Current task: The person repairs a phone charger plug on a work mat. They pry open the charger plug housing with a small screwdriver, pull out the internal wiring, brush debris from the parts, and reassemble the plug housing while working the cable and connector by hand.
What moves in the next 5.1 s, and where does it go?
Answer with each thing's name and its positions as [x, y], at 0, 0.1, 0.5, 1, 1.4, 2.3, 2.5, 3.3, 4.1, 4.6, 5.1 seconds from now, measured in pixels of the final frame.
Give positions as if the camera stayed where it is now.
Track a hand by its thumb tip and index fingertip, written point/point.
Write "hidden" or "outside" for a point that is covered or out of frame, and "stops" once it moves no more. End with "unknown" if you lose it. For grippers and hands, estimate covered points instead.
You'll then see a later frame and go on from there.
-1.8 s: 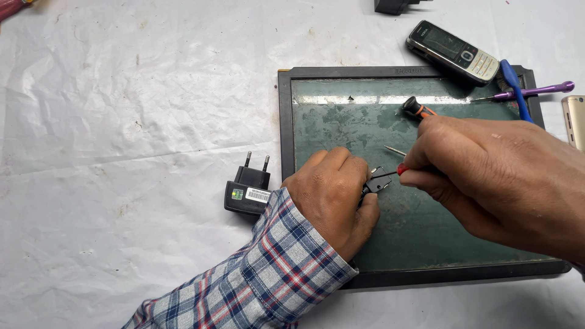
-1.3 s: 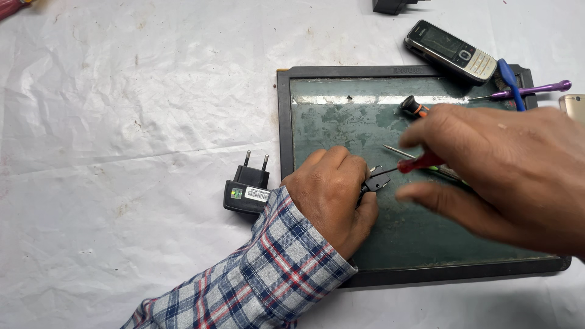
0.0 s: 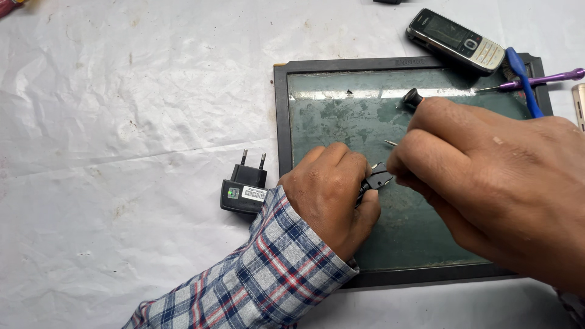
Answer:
red-handled screwdriver: [384, 172] [383, 174] [409, 163] [387, 168] [387, 167] [427, 157] [426, 156] [385, 170] [392, 167] [385, 169] [384, 170]
right hand: [404, 188]/[405, 166] [409, 192]/[401, 169] [398, 197]/[408, 156] [400, 179]/[410, 158] [404, 178]/[416, 156] [411, 180]/[429, 168] [413, 177]/[434, 169] [421, 192]/[403, 175] [416, 176]/[414, 159] [423, 186]/[403, 161] [409, 186]/[396, 161]

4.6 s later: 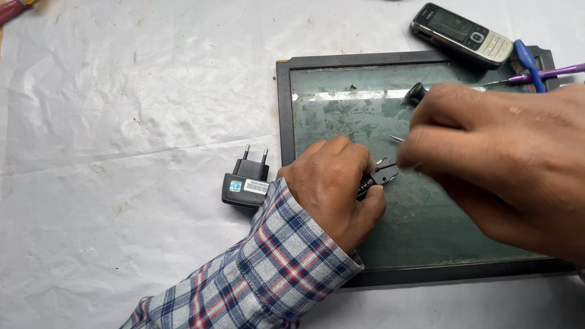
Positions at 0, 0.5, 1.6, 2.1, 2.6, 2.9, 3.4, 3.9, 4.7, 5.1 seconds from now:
red-handled screwdriver: [390, 165] [389, 166] [465, 118] [460, 120] [476, 96] [467, 132] [440, 173] [416, 187] [419, 185] [413, 188]
black charger connector with cable: [383, 173] [383, 172] [383, 171] [385, 170] [385, 170] [385, 170] [386, 178] [385, 188] [382, 191] [382, 192]
tiny black screw: hidden hidden [394, 138] [380, 138] [368, 125] [362, 116] [350, 103] stops
left hand: [377, 191]/[363, 180] [376, 191]/[363, 180] [385, 191]/[365, 169] [381, 143]/[375, 144] [336, 111]/[331, 109] [361, 120]/[338, 103] [374, 199]/[365, 175] [365, 209]/[367, 188] [358, 196]/[361, 182] [358, 207]/[362, 177]
right hand: [429, 182]/[409, 156] [415, 182]/[401, 157] [433, 146]/[434, 122] [424, 150]/[424, 123] [436, 109]/[454, 88] [441, 127]/[460, 114] [404, 187]/[392, 166] [390, 204]/[379, 189] [394, 197]/[381, 189] [397, 200]/[387, 199]

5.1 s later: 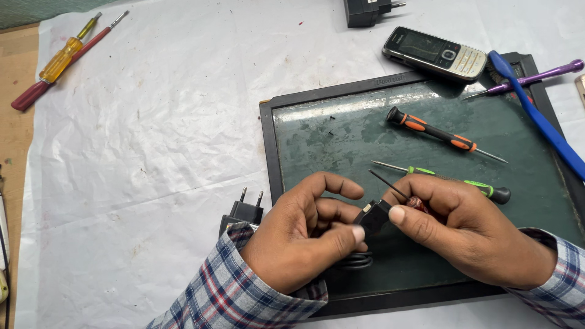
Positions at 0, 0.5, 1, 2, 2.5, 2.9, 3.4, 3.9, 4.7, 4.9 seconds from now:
black charger connector with cable: [373, 216] [378, 216] [381, 205] [378, 201] [377, 201] [379, 207] [377, 210] [369, 203] [371, 213] [374, 215]
left hand: [353, 230]/[357, 198] [367, 236]/[360, 195] [361, 224]/[357, 199] [373, 221]/[367, 195] [375, 220]/[382, 198] [379, 230]/[376, 207] [380, 232]/[371, 204] [372, 223]/[377, 199] [359, 217]/[362, 211] [360, 221]/[368, 212]
right hand: [399, 217]/[390, 215] [404, 221]/[384, 202] [411, 214]/[391, 189] [393, 216]/[378, 177] [415, 205]/[389, 171] [414, 205]/[392, 187] [413, 208]/[393, 190] [413, 210]/[395, 191] [403, 221]/[384, 205] [395, 221]/[387, 206]

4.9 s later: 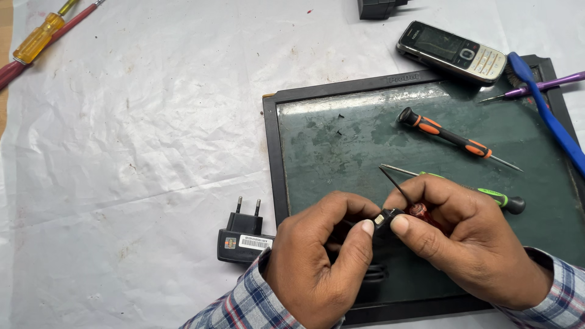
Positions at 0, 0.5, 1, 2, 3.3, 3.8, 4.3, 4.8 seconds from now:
red-handled screwdriver: [418, 210] [416, 213] [399, 173] [443, 171] stops
orange and black screwdriver: [453, 138] [453, 138] [453, 138] [480, 115] [461, 193] [461, 194] [457, 200] [468, 203]
black charger connector with cable: [384, 222] [383, 220] [368, 206] [355, 214] [342, 211] stops
left hand: [367, 227]/[374, 217] [370, 226]/[375, 209] [364, 217]/[364, 189] [361, 232]/[356, 188] [343, 231]/[333, 204] [341, 229]/[332, 205] [342, 229]/[333, 203] [343, 224]/[336, 195]
right hand: [399, 225]/[389, 210] [399, 226]/[392, 215] [403, 193]/[400, 173] [489, 139]/[495, 127] [401, 215]/[393, 197] [400, 216]/[393, 206] [394, 219]/[393, 205] [402, 215]/[403, 202]

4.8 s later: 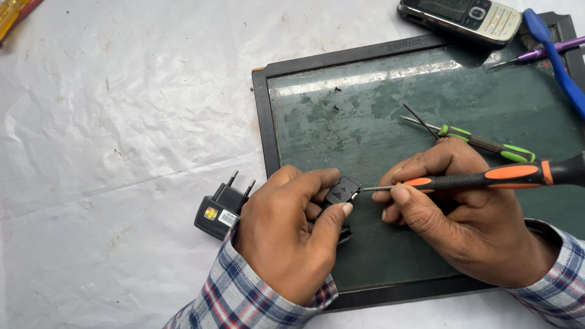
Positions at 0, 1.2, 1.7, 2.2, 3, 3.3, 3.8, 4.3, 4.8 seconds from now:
orange and black screwdriver: [475, 180] [492, 183] [491, 197] [481, 196] [452, 202] [449, 199] [443, 166] [448, 221] [446, 167]
black charger connector with cable: [343, 192] [373, 206] [369, 212] [368, 214] [368, 215] [366, 219] [364, 219] [364, 221] [355, 212]
left hand: [343, 207]/[335, 177] [361, 237]/[364, 230] [370, 241]/[357, 250] [365, 232]/[351, 251] [361, 238]/[353, 237] [349, 240]/[348, 234] [347, 244]/[345, 233] [349, 241]/[347, 233] [347, 226]/[327, 213]
right hand: [405, 195]/[406, 182] [424, 197]/[425, 181] [424, 213]/[422, 198] [409, 213]/[411, 203] [387, 223]/[391, 204] [385, 222]/[389, 204] [392, 198]/[383, 199] [380, 228]/[386, 205] [392, 189]/[383, 190]

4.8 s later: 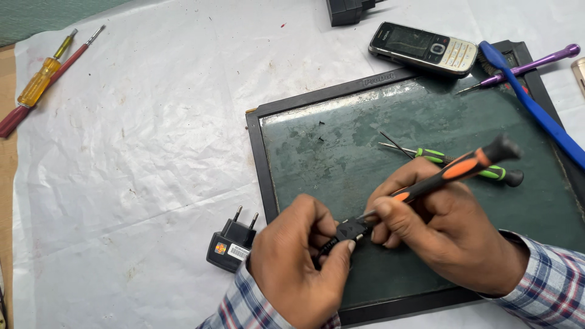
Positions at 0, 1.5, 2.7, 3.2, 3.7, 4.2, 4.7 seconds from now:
orange and black screwdriver: [434, 182] [397, 190] [445, 132] [404, 199] [409, 196] [416, 173] [438, 145]
black charger connector with cable: [351, 231] [368, 217] [363, 212] [380, 224] [384, 224] [378, 219] [358, 207]
black connector housing cover: hidden [380, 218] [400, 157] stops
green and black screwdriver: [452, 161] [452, 161] [408, 139] [465, 126] stops
left hand: [345, 245]/[324, 234] [353, 221]/[357, 218] [345, 212]/[340, 203] [361, 224]/[348, 209] [362, 250]/[359, 221] [366, 235]/[362, 221] [349, 219]/[345, 211]
right hand: [386, 206]/[379, 207] [392, 231]/[382, 214] [423, 162]/[433, 142] [399, 244]/[379, 202] [404, 241]/[391, 207] [423, 201]/[398, 188] [439, 170]/[407, 176]

